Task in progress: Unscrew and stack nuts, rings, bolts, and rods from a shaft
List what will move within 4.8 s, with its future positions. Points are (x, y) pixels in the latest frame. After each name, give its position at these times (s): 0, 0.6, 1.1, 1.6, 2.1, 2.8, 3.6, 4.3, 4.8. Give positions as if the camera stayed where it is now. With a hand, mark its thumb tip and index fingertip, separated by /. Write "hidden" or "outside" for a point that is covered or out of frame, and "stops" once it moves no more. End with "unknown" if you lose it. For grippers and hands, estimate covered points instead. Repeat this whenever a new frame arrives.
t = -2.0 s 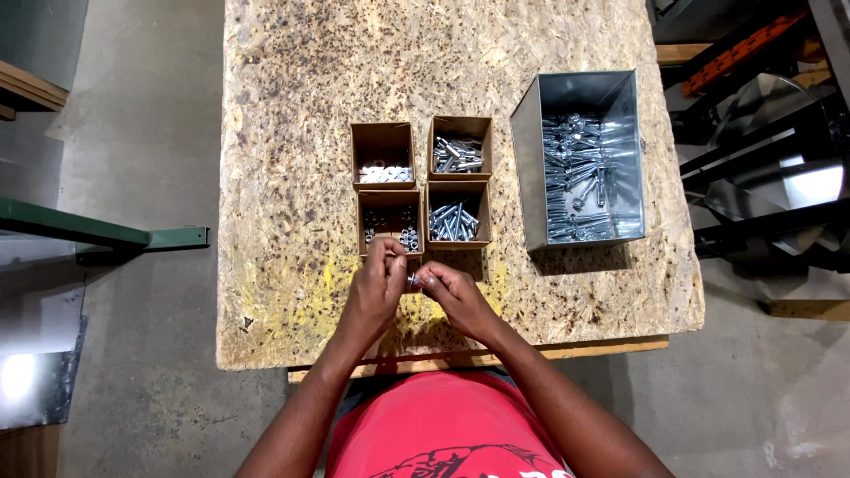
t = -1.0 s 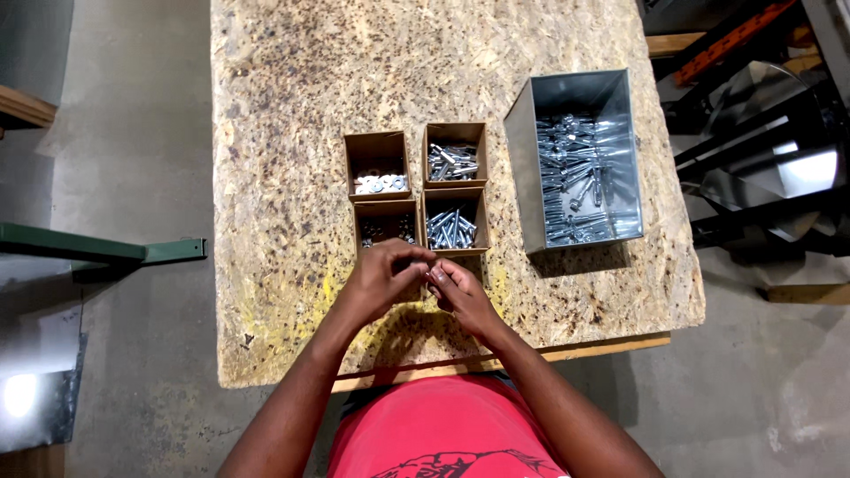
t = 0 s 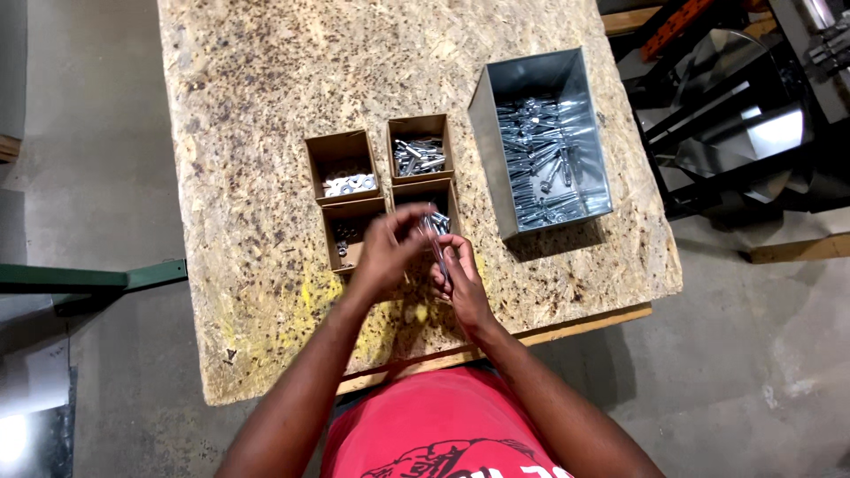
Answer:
steel anchor bolt: (442, 263) (446, 259) (430, 201) hidden hidden hidden hidden hidden hidden
steel anchor bolt: (551, 174) (551, 174) (551, 174) (551, 174) (547, 185) (519, 181) (400, 298) (397, 310) (390, 305)
metal sleeve tube: (433, 239) (400, 175) hidden hidden hidden hidden hidden hidden hidden
left hand: (437, 241)/(438, 215) (409, 177)/(400, 165) (384, 238)/(386, 226) (390, 273)/(394, 264) (412, 289)/(417, 281) (425, 289)/(431, 277) (400, 311)/(398, 301) (398, 323)/(391, 322) (381, 307)/(386, 318)
right hand: (448, 249)/(441, 244) (448, 260)/(436, 255) (437, 215)/(442, 188) (517, 215)/(513, 201) (558, 190)/(540, 186) (532, 187)/(519, 169) (409, 295)/(396, 284) (401, 295)/(386, 290) (388, 306)/(389, 285)

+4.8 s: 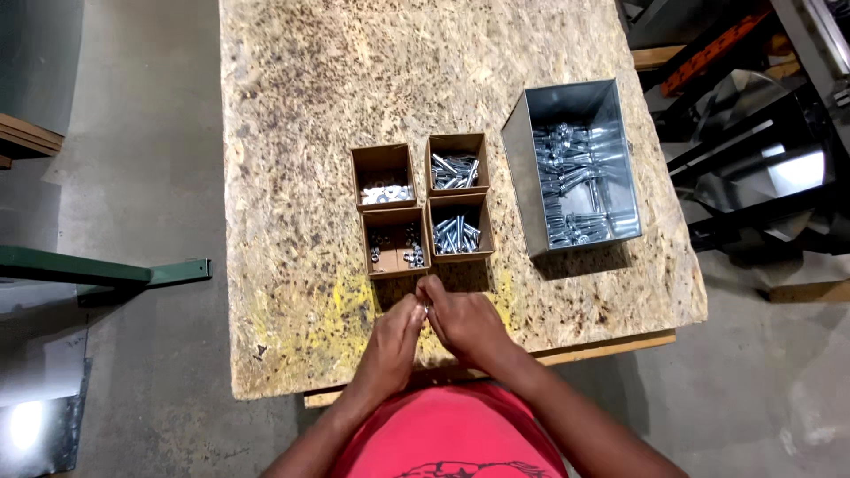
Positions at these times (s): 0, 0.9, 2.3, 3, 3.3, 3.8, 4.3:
steel anchor bolt: (426, 308) (425, 285) (415, 263) (433, 264) (432, 274) (458, 274) (468, 289)
metal sleeve tube: hidden hidden hidden hidden (431, 272) (456, 261) (465, 165)
left hand: (418, 309)/(420, 322) (418, 295)/(419, 274) (405, 262)/(400, 259) (426, 262)/(427, 248) (417, 211)/(418, 209) (460, 272)/(458, 264) (468, 146)/(463, 151)
right hand: (421, 310)/(423, 291) (432, 280)/(421, 266) (429, 261)/(423, 251) (438, 263)/(436, 247) (439, 263)/(438, 249) (463, 263)/(464, 250) (469, 279)/(467, 269)

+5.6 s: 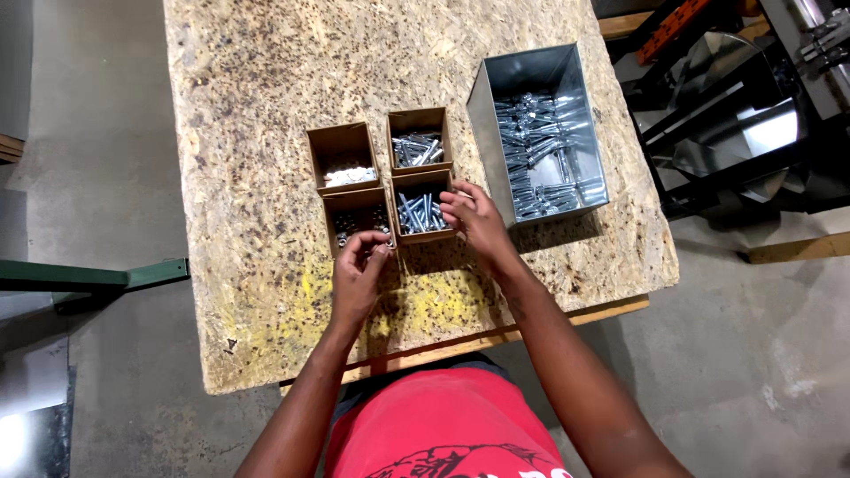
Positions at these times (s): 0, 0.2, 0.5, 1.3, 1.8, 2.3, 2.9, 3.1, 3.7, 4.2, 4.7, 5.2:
steel anchor bolt: hidden hidden hidden (548, 172) (412, 289) (393, 275) (388, 269) (388, 269) (397, 269) (395, 267) (391, 258) (395, 254)
left hand: (387, 249)/(389, 239) (394, 267)/(397, 257) (420, 286)/(424, 279) (422, 295)/(427, 289) (398, 281)/(406, 277) (387, 276)/(391, 282) (378, 266)/(387, 274) (375, 260)/(381, 270) (390, 281)/(388, 274) (389, 271)/(387, 280) (387, 262)/(389, 263) (376, 250)/(385, 238)
right hand: (450, 207)/(455, 184) (492, 216)/(493, 197) (556, 179)/(548, 172) (542, 191)/(547, 187) (411, 288)/(407, 294) (396, 278)/(393, 287) (391, 272)/(382, 273) (390, 270)/(382, 273) (401, 267)/(392, 273) (397, 266)/(390, 271) (395, 260)/(386, 267) (397, 255)/(388, 260)

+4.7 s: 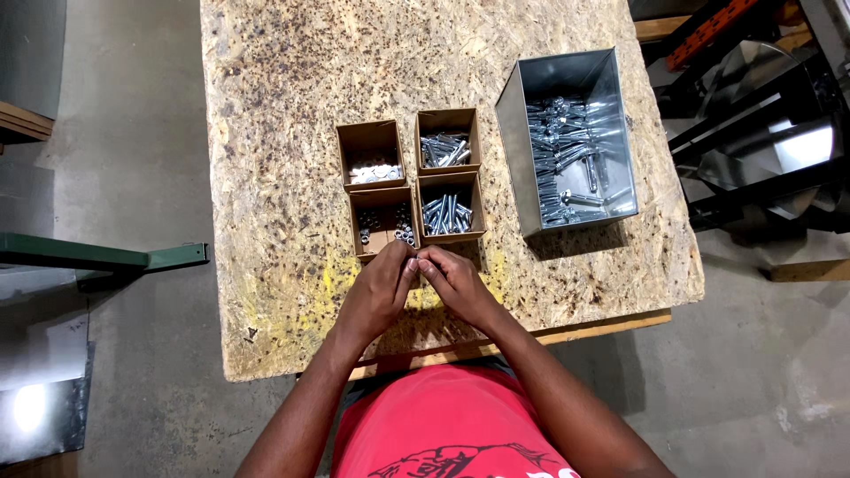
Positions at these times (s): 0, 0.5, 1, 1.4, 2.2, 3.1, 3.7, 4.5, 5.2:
steel anchor bolt: (417, 259) (421, 255) (417, 260) (423, 259) (419, 262) (452, 249) (470, 256) (460, 199) hidden
metal sleeve tube: hidden hidden hidden hidden hidden (449, 239) (451, 151) hidden hidden
left hand: (413, 263)/(414, 264) (404, 250)/(412, 238) (410, 253)/(409, 270) (397, 238)/(379, 278) (420, 275)/(417, 258) (441, 236)/(440, 221) (443, 132)/(443, 139) (395, 247)/(398, 238) (405, 270)/(407, 264)
right hand: (421, 261)/(411, 268) (422, 256)/(413, 260) (417, 261)/(409, 264) (427, 257)/(416, 257) (421, 261)/(413, 271) (454, 246)/(446, 228) (474, 251)/(461, 241) (463, 216)/(459, 192) (459, 228)/(455, 204)

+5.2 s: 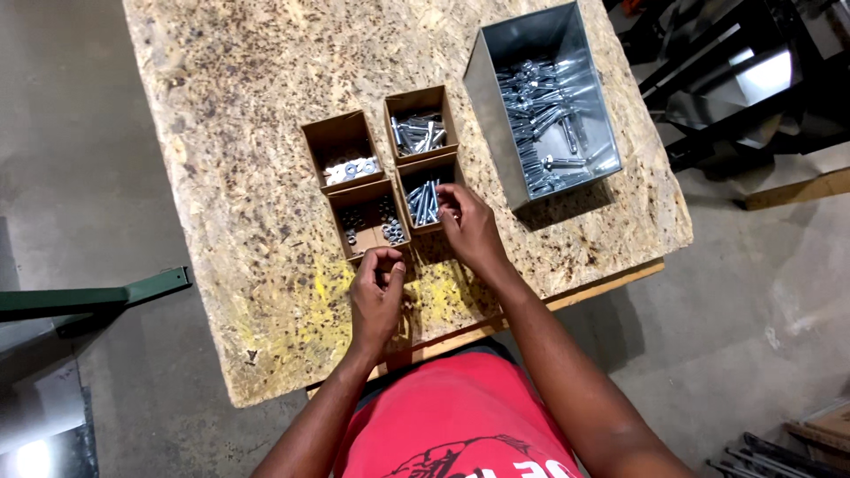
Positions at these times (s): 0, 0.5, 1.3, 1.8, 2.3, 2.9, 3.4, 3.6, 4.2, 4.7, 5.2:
steel anchor bolt: (564, 162) (564, 162) (564, 134) (444, 276) (437, 273) (431, 263) (433, 273) (433, 271) (431, 275) (429, 280) (435, 273)
small hex nut: hidden hidden hidden hidden hidden (420, 261) (424, 272) (422, 271) (421, 275) (393, 256) hidden
left hand: (399, 264)/(400, 258) (434, 263)/(435, 255) (444, 264)/(446, 256) (444, 277)/(434, 281) (437, 274)/(429, 289) (407, 262)/(413, 256) (417, 276)/(420, 263) (405, 264)/(410, 257) (417, 278)/(420, 265) (392, 258)/(404, 288) (402, 229)/(381, 226)
right hand: (446, 212)/(438, 187) (539, 167)/(534, 155) (548, 149)/(549, 141) (451, 272)/(431, 277) (439, 274)/(414, 274) (421, 269)/(416, 265) (427, 270)/(421, 274) (428, 270)/(422, 273) (423, 276)/(416, 280) (422, 285)/(413, 281) (430, 274)/(421, 271)

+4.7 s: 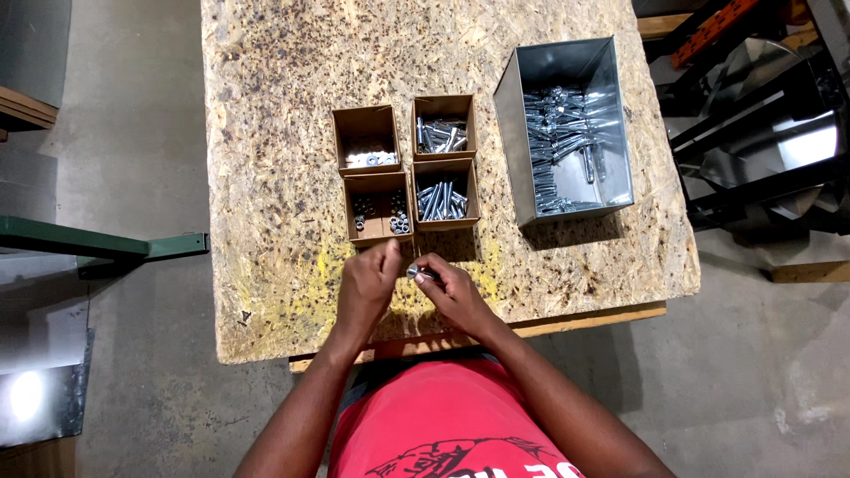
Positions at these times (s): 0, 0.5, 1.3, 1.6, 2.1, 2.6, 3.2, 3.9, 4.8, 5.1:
steel anchor bolt: (424, 274) (430, 268) (440, 267) (444, 260) (464, 247) (470, 254) (470, 192) hidden hidden hidden
steel anchor bolt: hidden hidden hidden hidden hidden hidden hidden hidden (575, 205) (580, 186)
metal sleeve tube: hidden hidden (439, 265) (443, 258) (458, 232) hidden hidden hidden hidden hidden
flat metal washer: (413, 271) (421, 265) (409, 222) hidden hidden hidden hidden hidden hidden hidden
left hand: (392, 246)/(399, 277) (405, 219)/(387, 213) (423, 230)/(434, 219) (413, 165)/(407, 135) (461, 236)/(462, 227) (449, 108)/(430, 84) (431, 240)/(436, 241) (438, 261)/(444, 260) (444, 273)/(449, 270) (451, 276)/(455, 271)
right hand: (416, 278)/(409, 272) (426, 269)/(419, 265) (439, 261)/(432, 270) (445, 262)/(434, 263) (469, 239)/(463, 233) (468, 256)/(459, 254) (468, 198)/(477, 173) (478, 196)/(483, 177) (577, 210)/(573, 214) (573, 207)/(577, 205)

